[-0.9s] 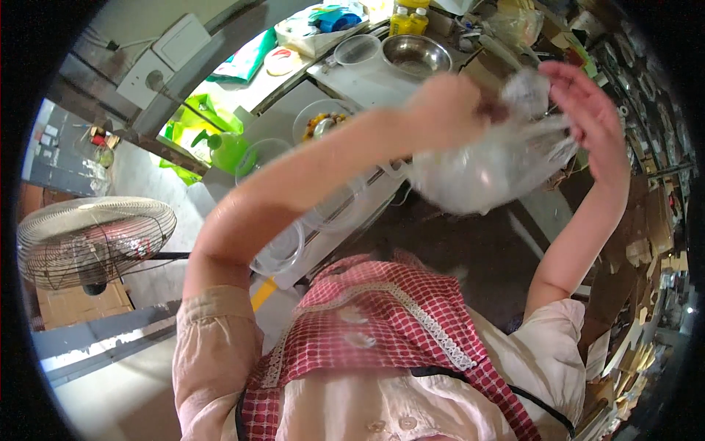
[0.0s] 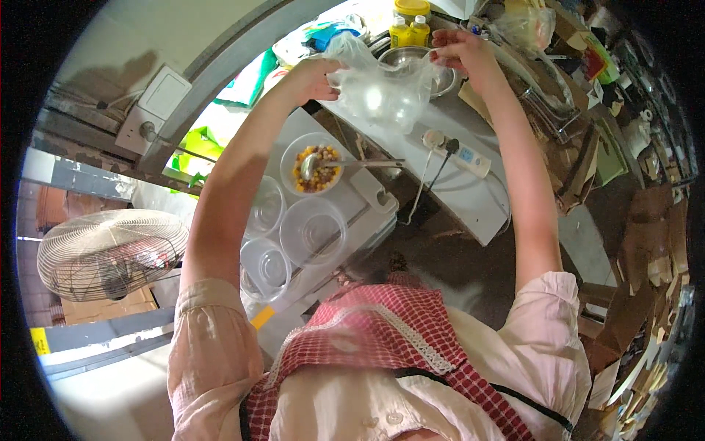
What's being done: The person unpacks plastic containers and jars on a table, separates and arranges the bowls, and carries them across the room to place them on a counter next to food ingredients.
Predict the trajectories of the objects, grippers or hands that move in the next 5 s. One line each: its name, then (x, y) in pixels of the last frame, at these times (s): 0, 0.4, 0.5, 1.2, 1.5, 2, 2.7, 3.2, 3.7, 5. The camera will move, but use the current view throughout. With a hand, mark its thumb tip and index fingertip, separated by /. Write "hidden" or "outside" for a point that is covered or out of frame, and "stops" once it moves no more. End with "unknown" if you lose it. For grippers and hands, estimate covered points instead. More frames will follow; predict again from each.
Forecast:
clear plastic bag: (380, 90) (399, 123) (401, 126) (403, 125) (389, 118) stops
long metal spoon: (344, 164) (344, 164) (344, 164) (344, 164) (344, 164) (346, 155) (333, 157) (334, 187) (323, 187) (335, 160)
left hand: (341, 64)/(345, 69) (354, 124)/(358, 117) (364, 126)/(366, 120) (382, 128)/(385, 121) (358, 115)/(365, 101) (276, 149)/(274, 140) (300, 149)/(294, 144) (304, 138)/(295, 141) (298, 142)/(292, 143) (297, 147)/(291, 145)
right hand: (441, 48)/(435, 39) (451, 133)/(445, 115) (468, 132)/(469, 116) (499, 195)/(506, 174) (438, 188)/(437, 175) (374, 160)/(372, 146) (337, 167)/(331, 159) (340, 201)/(329, 192) (332, 216)/(324, 204) (346, 186)/(333, 172)

